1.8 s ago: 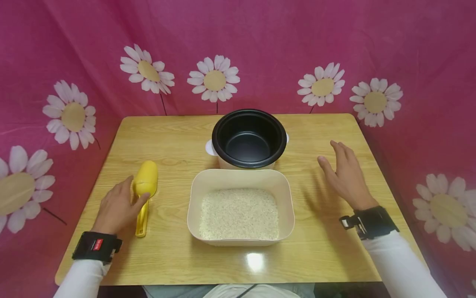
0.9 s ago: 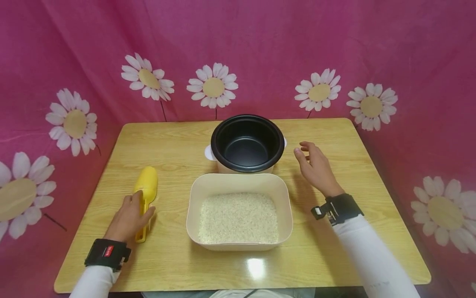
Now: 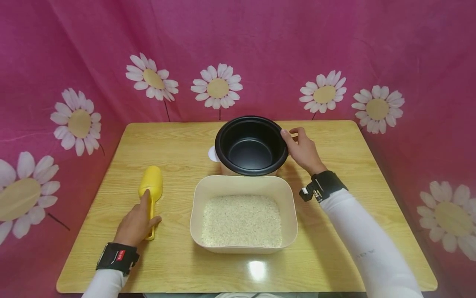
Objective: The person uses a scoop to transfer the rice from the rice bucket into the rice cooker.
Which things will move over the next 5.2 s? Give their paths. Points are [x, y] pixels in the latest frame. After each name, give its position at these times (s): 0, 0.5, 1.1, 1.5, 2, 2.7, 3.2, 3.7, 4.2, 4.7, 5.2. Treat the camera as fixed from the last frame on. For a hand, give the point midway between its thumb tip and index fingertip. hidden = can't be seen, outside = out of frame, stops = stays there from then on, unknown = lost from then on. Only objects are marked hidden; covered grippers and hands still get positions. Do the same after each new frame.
left hand: [161, 202] [161, 203] [161, 202] [160, 203] [158, 204] [159, 203] [152, 206] [148, 205] [152, 209] [154, 211] [156, 211]
right hand: [288, 132] [279, 130] [277, 137] stops

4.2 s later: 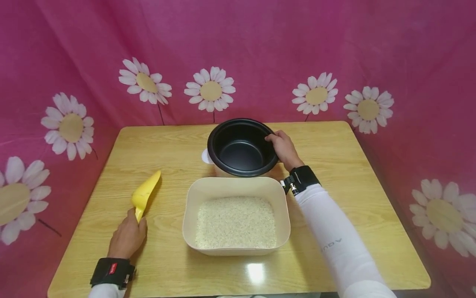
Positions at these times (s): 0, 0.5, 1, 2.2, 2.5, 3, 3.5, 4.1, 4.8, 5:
yellow plastic scoop: [144, 195] [144, 196] [146, 195] [148, 197] [151, 191] [153, 191] [152, 195] [154, 198] [157, 200] [159, 201]
left hand: [146, 213] [148, 214] [150, 214] [150, 216] [153, 210] [154, 211] [153, 214] [154, 217] [158, 221] [158, 222]

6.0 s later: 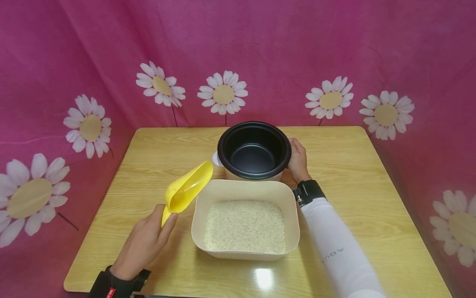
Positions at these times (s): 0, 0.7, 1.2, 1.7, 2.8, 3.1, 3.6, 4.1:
yellow plastic scoop: [185, 192] [204, 197] [218, 196] [230, 198] [213, 200] [213, 202] [218, 203] [221, 203]
left hand: [179, 212] [193, 215] [205, 215] [216, 213] [204, 207] [207, 211] [215, 217] [217, 216]

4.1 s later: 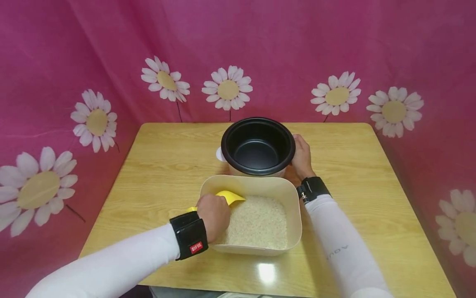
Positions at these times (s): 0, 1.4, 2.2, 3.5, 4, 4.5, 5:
yellow plastic scoop: [225, 199] hidden [247, 208] stops

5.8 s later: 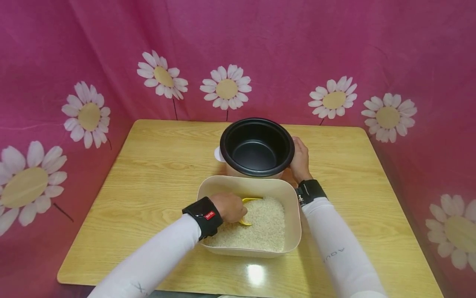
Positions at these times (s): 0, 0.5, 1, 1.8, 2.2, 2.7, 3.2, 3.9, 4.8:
yellow plastic scoop: [248, 210] [248, 211] [251, 212] [257, 208] [256, 205] [255, 203] [252, 202] [253, 183] [255, 146]
left hand: [241, 213] [241, 212] [243, 212] [242, 206] [239, 205] [236, 204] [234, 204] [237, 189] [242, 158]

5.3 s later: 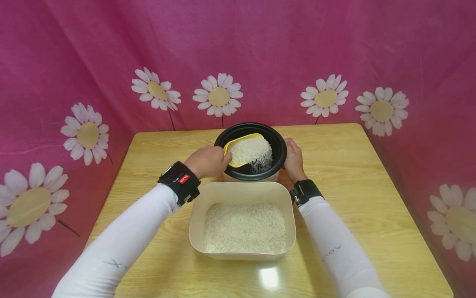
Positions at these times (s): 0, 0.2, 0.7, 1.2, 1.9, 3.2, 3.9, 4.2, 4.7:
yellow plastic scoop: [241, 151] [239, 151] [237, 147] [233, 139] [229, 134] [227, 143] [241, 171] [236, 177] [230, 190]
left hand: [229, 161] [228, 162] [227, 157] [224, 150] [221, 142] [215, 152] [225, 178] [220, 183] [217, 190]

